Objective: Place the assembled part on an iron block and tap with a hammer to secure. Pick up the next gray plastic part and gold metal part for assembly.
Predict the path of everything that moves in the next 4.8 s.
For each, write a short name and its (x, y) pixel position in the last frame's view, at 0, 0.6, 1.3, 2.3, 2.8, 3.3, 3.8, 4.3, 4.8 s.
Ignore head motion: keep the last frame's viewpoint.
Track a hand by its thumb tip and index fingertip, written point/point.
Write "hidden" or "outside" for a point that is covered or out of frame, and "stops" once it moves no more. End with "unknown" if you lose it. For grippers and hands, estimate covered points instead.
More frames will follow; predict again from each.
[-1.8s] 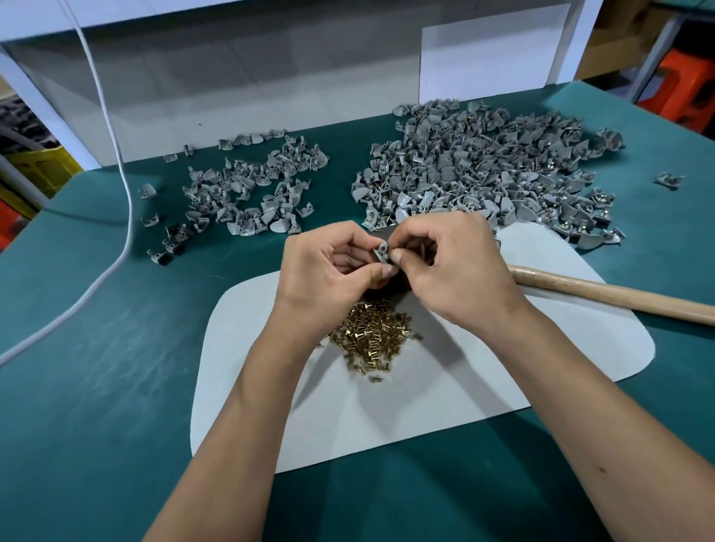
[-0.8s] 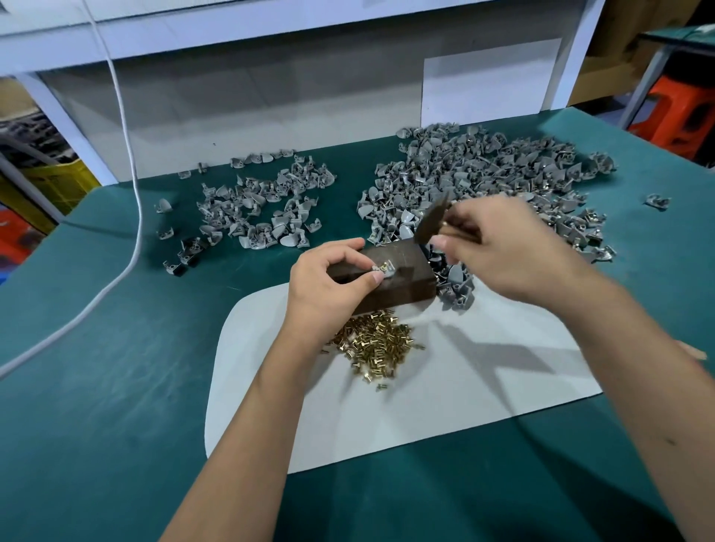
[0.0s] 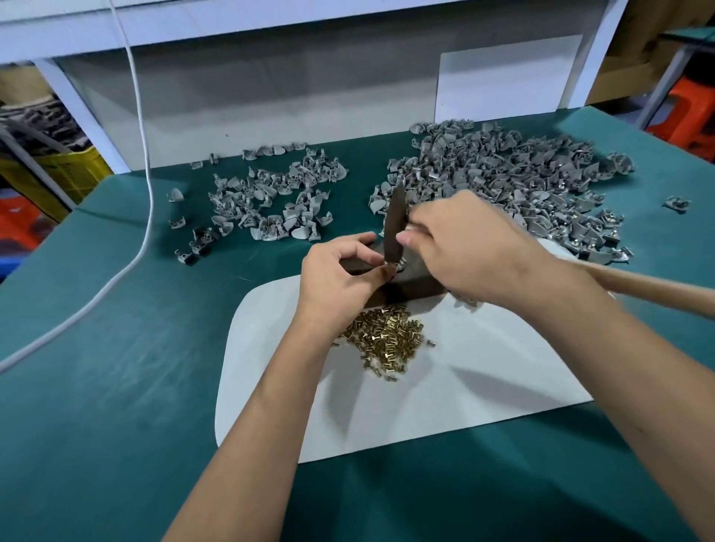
hammer with wooden handle: (397, 225) (433, 178) (512, 266) (512, 281) stops
small gray plastic part: (399, 265) (398, 262) (389, 255) (396, 248) (399, 247) (398, 247) (398, 234) (389, 245) (394, 237)
left hand: (392, 273)/(389, 267) (393, 268)/(390, 266) (380, 258)/(385, 257) (390, 244)/(390, 240) (387, 243)/(392, 243) (387, 241)/(392, 240) (380, 235)/(388, 229) (380, 239)/(391, 232) (394, 256)/(388, 228)
right hand: (401, 226)/(419, 244) (436, 187)/(446, 214) (520, 286)/(534, 276) (394, 254)/(399, 242) (401, 248)/(403, 243) (401, 250)/(403, 243) (392, 244)/(396, 227) (401, 242)/(393, 236) (407, 238)/(401, 236)

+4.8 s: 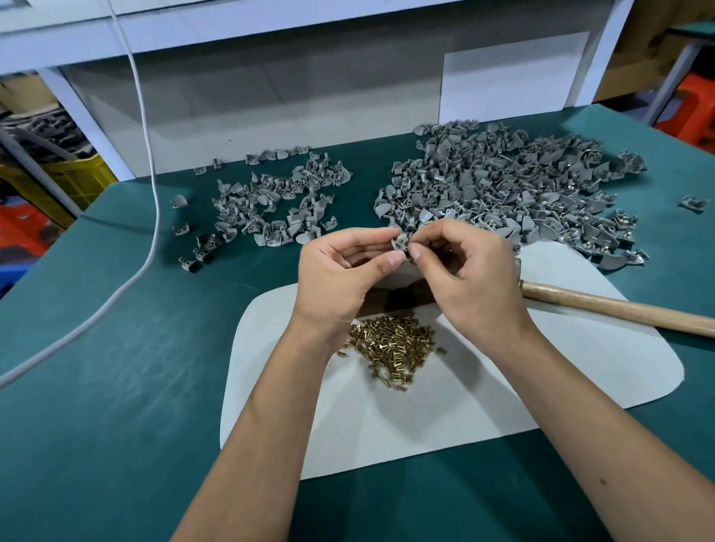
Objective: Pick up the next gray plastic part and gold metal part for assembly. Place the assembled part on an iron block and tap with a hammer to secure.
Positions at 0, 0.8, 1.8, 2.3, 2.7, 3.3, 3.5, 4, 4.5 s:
hammer with wooden handle: (536, 291) (536, 291) (415, 202) (389, 233) (390, 231) (398, 231) (393, 236) (412, 184) (500, 228)
small gray plastic part: (401, 242) (396, 261) (392, 266) (392, 269) (392, 269) (391, 269) (390, 270) (391, 266) (385, 258)
left hand: (401, 262)/(395, 234) (396, 268)/(401, 251) (384, 268)/(383, 267) (384, 270)/(382, 268) (383, 269)/(382, 268) (384, 267)/(382, 267) (383, 269)/(381, 266) (384, 268)/(382, 267) (375, 260)/(378, 264)
right hand: (414, 244)/(408, 242) (485, 257)/(479, 249) (427, 201)/(438, 225) (400, 233)/(410, 238) (401, 225)/(415, 232) (407, 229)/(425, 244) (402, 229)/(417, 242) (413, 201)/(428, 216) (493, 244)/(510, 246)

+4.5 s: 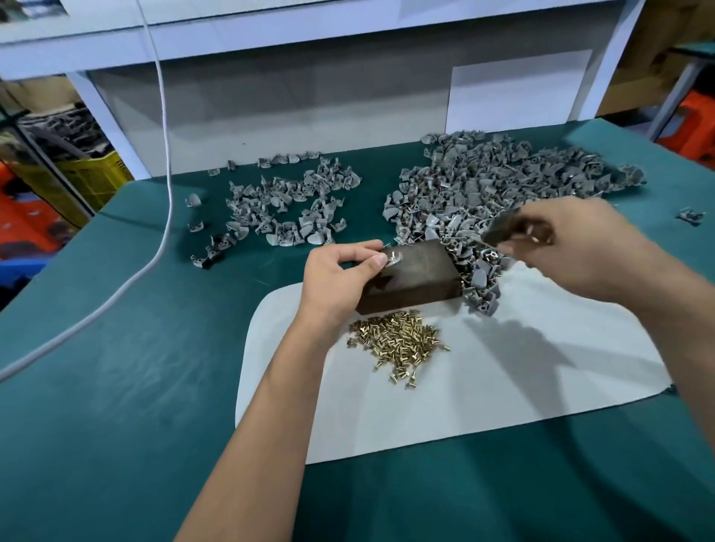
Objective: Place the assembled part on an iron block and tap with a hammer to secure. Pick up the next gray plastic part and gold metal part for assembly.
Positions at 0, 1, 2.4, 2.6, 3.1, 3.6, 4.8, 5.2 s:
hammer with wooden handle: (505, 229) (534, 283) (534, 283) (534, 283) (522, 246) (446, 177) (428, 202) (463, 204)
small gray plastic part: (393, 258) (409, 256) (421, 252) (411, 266) stops
left hand: (384, 260)/(387, 264) (403, 252)/(404, 243) (410, 260)/(416, 246) (402, 266)/(406, 255) (396, 268)/(397, 268) (392, 269)/(396, 268) (392, 269)/(396, 268) (398, 266)/(401, 268)
right hand: (497, 247)/(513, 250) (407, 264)/(411, 249) (418, 261)/(421, 245) (473, 242)/(481, 234) (536, 255)/(543, 270) (441, 194)/(449, 207) (428, 206)/(443, 220) (458, 214)/(464, 224)

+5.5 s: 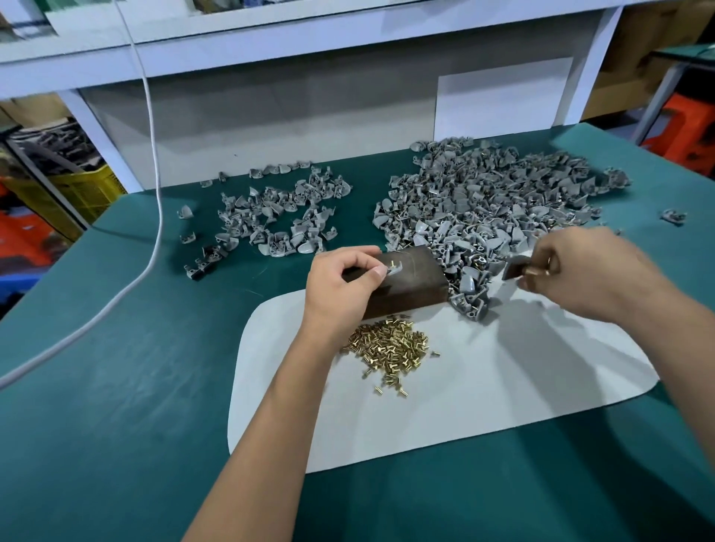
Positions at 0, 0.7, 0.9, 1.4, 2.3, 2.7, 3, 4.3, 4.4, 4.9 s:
hammer with wooden handle: (514, 269) (510, 292) stops
small gray plastic part: (393, 267) (396, 271) (419, 255) (473, 250) hidden hidden hidden hidden hidden hidden
small gray plastic part: hidden hidden hidden hidden hidden hidden (328, 236) (388, 265) (391, 267) (395, 268)
left hand: (381, 270)/(385, 277) (387, 270)/(391, 274) (357, 252)/(363, 258) (302, 271)/(315, 253) (338, 264)/(354, 260) (364, 242)/(365, 243) (326, 239)/(325, 234) (407, 279)/(388, 244) (412, 283)/(392, 253) (411, 287)/(398, 252)
right hand: (521, 282)/(542, 282) (392, 277)/(387, 265) (410, 259)/(425, 264) (455, 245)/(470, 242) (361, 351)/(365, 345) (355, 333)/(365, 329) (359, 328)/(366, 323) (410, 264)/(403, 262) stops

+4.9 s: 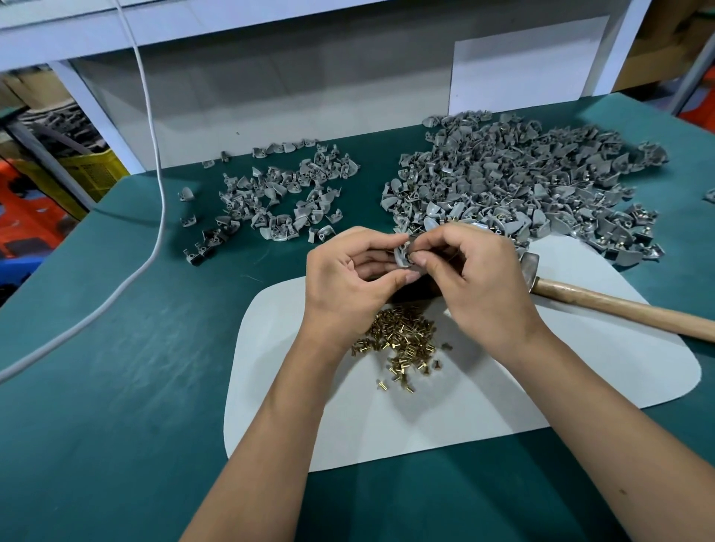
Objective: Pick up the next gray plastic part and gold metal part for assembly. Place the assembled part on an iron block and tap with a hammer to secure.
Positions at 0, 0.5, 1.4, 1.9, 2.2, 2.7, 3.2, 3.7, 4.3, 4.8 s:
hammer with wooden handle: (537, 285) (537, 285) (537, 285) (537, 285) (537, 285) (537, 285) (537, 285) (528, 286) (472, 205) (419, 226)
small gray plastic part: (403, 255) (406, 261) (411, 254) (417, 245) (424, 242) (426, 247) (424, 255) (408, 263) (408, 262) (401, 264)
left hand: (420, 275)/(407, 237) (418, 275)/(406, 244) (411, 262)/(418, 248) (417, 269)/(409, 238) (421, 262)/(417, 242) (426, 267)/(423, 249) (417, 263)/(421, 239) (402, 260)/(400, 255) (397, 265)/(396, 264) (396, 267)/(396, 261)
right hand: (417, 254)/(410, 247) (421, 258)/(415, 255) (427, 249)/(423, 242) (433, 245)/(429, 243) (437, 239)/(430, 241) (437, 244)/(433, 247) (437, 250)/(432, 257) (544, 301)/(558, 279) (480, 216)/(493, 242) (428, 232)/(453, 253)

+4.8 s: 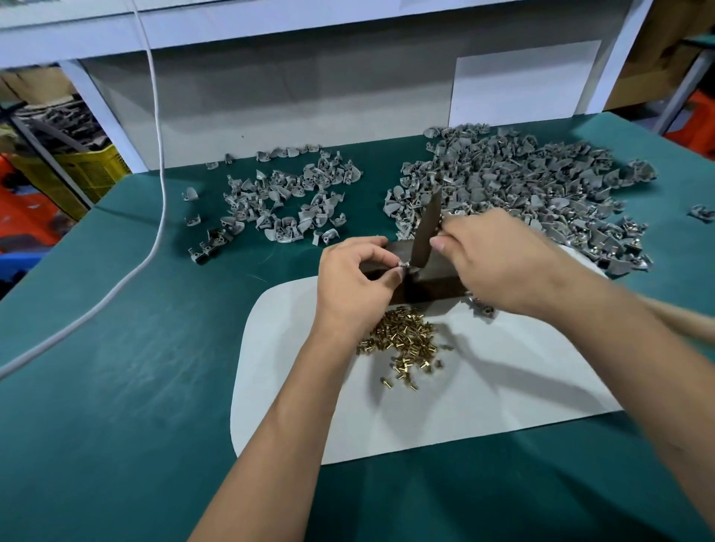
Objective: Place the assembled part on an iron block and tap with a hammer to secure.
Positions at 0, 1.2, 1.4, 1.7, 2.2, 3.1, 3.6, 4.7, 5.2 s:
hammer with wooden handle: (427, 230) (423, 227) (439, 194) (434, 188) (446, 205) (424, 204) (468, 215) (574, 297) (574, 297)
left hand: (400, 270)/(401, 264) (397, 269)/(398, 264) (398, 269)/(401, 265) (398, 270)/(400, 264) (393, 262)/(396, 267) (393, 263)/(397, 265) (393, 264)/(398, 267) (386, 247)/(390, 257) (390, 249)/(396, 256)
right hand: (433, 237)/(456, 258) (426, 224)/(444, 242) (441, 204)/(459, 227) (434, 201)/(450, 220) (448, 214)/(474, 243) (429, 209)/(453, 240) (469, 226)/(489, 247) (395, 267)/(417, 268) (395, 280)/(414, 283)

